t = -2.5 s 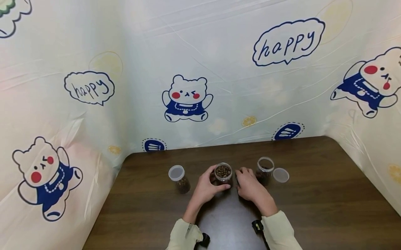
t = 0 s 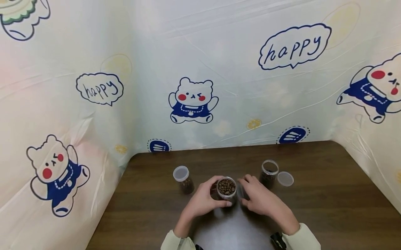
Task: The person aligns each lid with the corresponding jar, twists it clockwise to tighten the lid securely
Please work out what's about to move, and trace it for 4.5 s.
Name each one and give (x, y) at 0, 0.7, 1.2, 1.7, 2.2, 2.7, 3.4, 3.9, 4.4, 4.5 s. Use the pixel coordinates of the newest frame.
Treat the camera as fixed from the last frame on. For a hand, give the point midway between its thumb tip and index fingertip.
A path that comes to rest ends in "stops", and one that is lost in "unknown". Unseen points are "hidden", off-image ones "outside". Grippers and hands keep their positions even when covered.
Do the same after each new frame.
clear jar of brown coffee beans: (226, 192) (226, 207) stops
wide translucent plastic lid: (242, 192) (247, 204) (247, 205) (249, 206) (251, 201) (248, 193) (242, 195) (231, 196) (228, 198) (227, 199)
left hand: (224, 191) (224, 207) stops
right hand: (234, 191) (239, 205) (239, 207) (244, 208) (244, 203) (239, 193) (232, 196) (221, 196) (218, 200) (218, 201)

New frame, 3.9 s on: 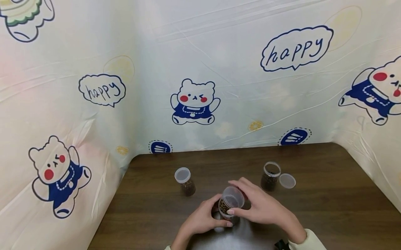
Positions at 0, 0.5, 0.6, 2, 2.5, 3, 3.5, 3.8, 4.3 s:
wide translucent plastic lid: (233, 197) (230, 200) (229, 201) (229, 205) stops
right hand: (223, 198) (220, 202) (220, 202) (220, 207) (220, 210) (222, 204) (221, 205) (219, 208) (222, 205)

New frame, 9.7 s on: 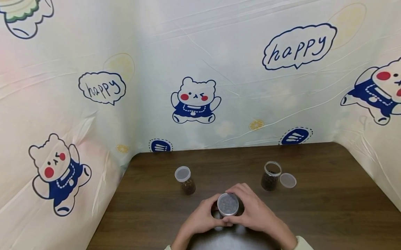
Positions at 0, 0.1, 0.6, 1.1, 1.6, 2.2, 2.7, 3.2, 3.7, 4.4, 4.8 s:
clear jar of brown coffee beans: (227, 210) (228, 210) (227, 210) (227, 210) (225, 210) (226, 210) (226, 207) (228, 193) (230, 181) stops
wide translucent plastic lid: (228, 203) (228, 204) (228, 204) (228, 204) (227, 204) (227, 204) (227, 200) (229, 186) (231, 174) stops
left hand: (226, 211) (226, 211) (226, 211) (226, 212) (225, 213) (223, 210) (223, 207) (224, 194) (226, 182) stops
right hand: (217, 207) (218, 207) (217, 205) (216, 207) (218, 208) (219, 209) (220, 206) (223, 192) (225, 179) (226, 175) (226, 175)

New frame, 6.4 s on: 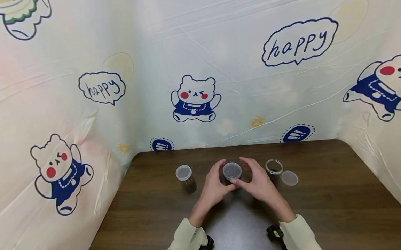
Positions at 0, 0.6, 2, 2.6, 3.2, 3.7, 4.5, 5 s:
clear jar of dark beans: (273, 172) (273, 172) (273, 172) (273, 172) (273, 171) (273, 171) (266, 172) (250, 184)
small translucent plastic lid: (289, 178) (289, 178) (289, 178) (290, 177) (290, 177) (291, 175) (284, 168) (269, 181)
left hand: (226, 172) (239, 168) (269, 169) (271, 172) (272, 173) (271, 172) (268, 174) (253, 185)
right hand: (231, 170) (248, 162) (286, 167) (281, 177) (283, 178) (284, 176) (277, 170) (261, 183)

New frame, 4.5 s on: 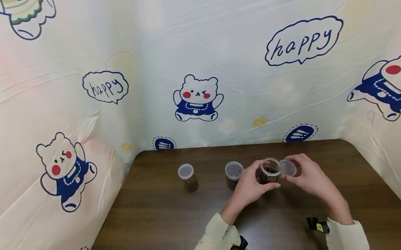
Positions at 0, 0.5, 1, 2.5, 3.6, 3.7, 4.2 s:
clear jar of dark beans: (268, 172) (252, 184) (239, 199) (234, 204) stops
small translucent plastic lid: (287, 168) (272, 181) (257, 204) (254, 206) (256, 193) (252, 193) (238, 195)
left hand: (270, 174) (255, 184) (242, 200) (236, 206) (235, 205) stops
right hand: (279, 170) (263, 183) (249, 206) (247, 209) (247, 195) (245, 195) (230, 197)

